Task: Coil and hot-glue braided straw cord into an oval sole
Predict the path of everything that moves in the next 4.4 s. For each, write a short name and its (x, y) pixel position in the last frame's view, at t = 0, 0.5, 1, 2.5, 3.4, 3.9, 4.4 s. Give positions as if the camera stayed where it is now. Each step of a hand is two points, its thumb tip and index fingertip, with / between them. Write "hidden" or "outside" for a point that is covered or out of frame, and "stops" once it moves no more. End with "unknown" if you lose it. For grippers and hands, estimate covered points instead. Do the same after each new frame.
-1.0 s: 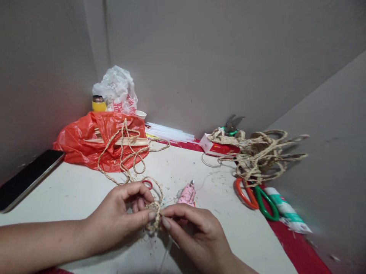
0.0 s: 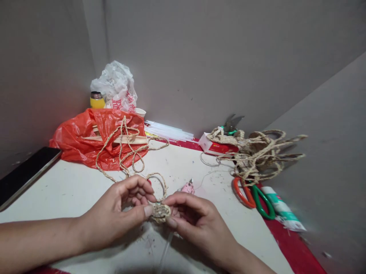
braided straw cord coil: (160, 212) (182, 213) (211, 213) (189, 179) (175, 159) (160, 132) (165, 145)
pink hot glue gun: (184, 198) (184, 198) (184, 198) (184, 198) (184, 198) (188, 211) (347, 178)
left hand: (153, 206)/(152, 198) (187, 231)/(187, 229) (244, 220)/(218, 213) (202, 178)/(192, 178) (181, 158)/(172, 154) (164, 135)/(161, 132) (171, 144)/(161, 135)
right hand: (165, 218)/(162, 209) (198, 216)/(193, 201) (239, 203)/(223, 187) (197, 195)/(189, 176) (196, 181)/(190, 178) (200, 228)/(185, 202) (307, 178)/(276, 156)

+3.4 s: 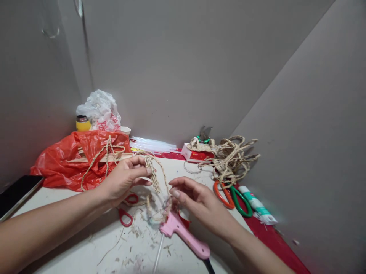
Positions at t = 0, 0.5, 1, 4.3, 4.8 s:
braided straw cord coil: (152, 174) (138, 151) (142, 162) (153, 181) (153, 181)
pink hot glue gun: (175, 225) (172, 223) (247, 175) hidden (201, 206)
left hand: (157, 172)/(150, 169) (141, 153)/(139, 152) (146, 161)/(139, 154) (157, 176)/(151, 168) (156, 175)/(150, 166)
right hand: (172, 191)/(170, 189) (185, 239)/(171, 215) (237, 178)/(224, 162) unknown

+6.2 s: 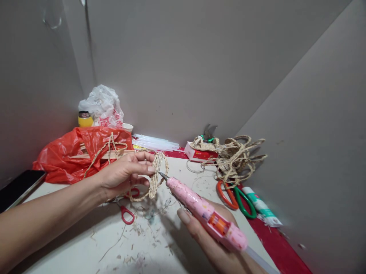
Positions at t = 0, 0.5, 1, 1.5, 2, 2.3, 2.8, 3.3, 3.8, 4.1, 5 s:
braided straw cord coil: (155, 175) (155, 174) (155, 172) (154, 174) (154, 174) (154, 173) (154, 171) (150, 163) (140, 151) (153, 171) (168, 200)
pink hot glue gun: (205, 213) (205, 215) (204, 213) (204, 212) (204, 214) (204, 215) (203, 217) (194, 230) (169, 221) (173, 204) (176, 199)
left hand: (159, 171)/(154, 162) (159, 169)/(154, 161) (157, 169)/(155, 160) (157, 170)/(154, 162) (157, 170)/(155, 162) (157, 169)/(155, 161) (156, 168)/(155, 159) (150, 160)/(150, 151) (143, 151)/(139, 141) (156, 173)/(152, 161) (172, 203)/(168, 189)

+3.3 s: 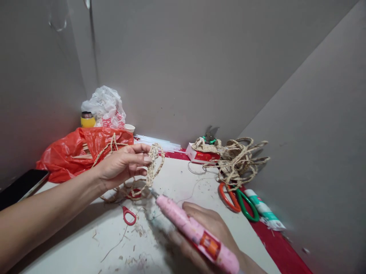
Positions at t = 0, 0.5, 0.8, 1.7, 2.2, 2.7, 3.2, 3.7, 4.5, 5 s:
braided straw cord coil: (152, 164) (143, 153) (156, 173) (170, 202) (170, 200) (168, 199) (164, 191) (169, 199) (182, 203) (182, 207)
pink hot glue gun: (196, 232) (170, 222) (175, 205) (170, 194) stops
left hand: (152, 162)/(152, 153) (145, 153)/(142, 143) (158, 175)/(154, 163) (174, 205)/(170, 191) (174, 202)/(172, 195) (175, 207)/(168, 199) (173, 190)/(164, 184) (175, 205)/(174, 198) (169, 214)/(170, 201) (172, 217)/(174, 196)
right hand: (171, 232)/(180, 244) (177, 225)/(177, 224) (183, 211)/(180, 202) (172, 211)/(181, 243) (168, 211)/(179, 244) (162, 208)/(173, 239) (170, 203)/(177, 220) (160, 216)/(163, 217) (179, 215)/(177, 200) (182, 216)/(181, 196)

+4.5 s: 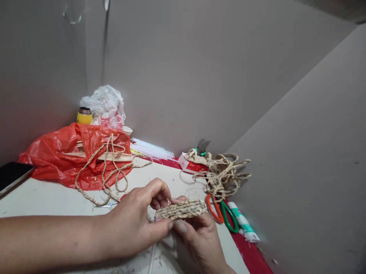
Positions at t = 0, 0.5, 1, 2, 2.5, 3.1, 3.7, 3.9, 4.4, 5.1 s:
braided straw cord coil: (180, 211) (180, 215) (180, 217) (176, 213) (174, 216) (173, 218) (174, 218) (173, 218) (170, 219) (179, 212)
left hand: (166, 221)/(169, 209) (169, 225)/(173, 203) (168, 225)/(174, 204) (172, 223)/(176, 210) (171, 225)/(175, 217) (170, 225)/(172, 219) (171, 225)/(175, 220) (168, 224)/(175, 222) (166, 224)/(172, 224) (163, 188)/(162, 184)
right hand: (177, 223)/(175, 208) (180, 224)/(179, 204) (177, 226)/(176, 208) (194, 218)/(190, 198) (189, 224)/(187, 207) (186, 226)/(184, 209) (189, 226)/(187, 208) (186, 225)/(184, 210) (183, 225)/(181, 210) (198, 212)/(190, 197)

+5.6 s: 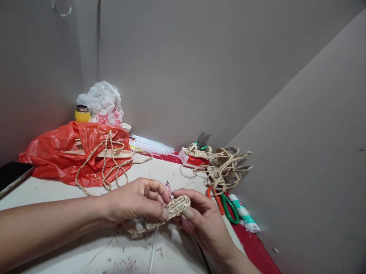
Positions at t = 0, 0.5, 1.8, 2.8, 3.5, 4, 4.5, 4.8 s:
braided straw cord coil: (170, 211) (162, 193) (162, 185) (176, 176) (185, 175) (164, 223) (171, 184) (167, 180)
left hand: (170, 219)/(171, 205) (166, 198)/(161, 186) (165, 189)/(157, 180) (158, 173)/(154, 166) (145, 155)/(144, 157) (160, 174)/(157, 163) (174, 199)/(168, 187) (172, 194)/(165, 185)
right hand: (183, 210)/(175, 195) (171, 209)/(165, 195) (164, 202)/(165, 208) (176, 196)/(166, 202) (183, 195)/(178, 196) (183, 214)/(178, 203) (177, 200)/(177, 194) (171, 198)/(167, 207)

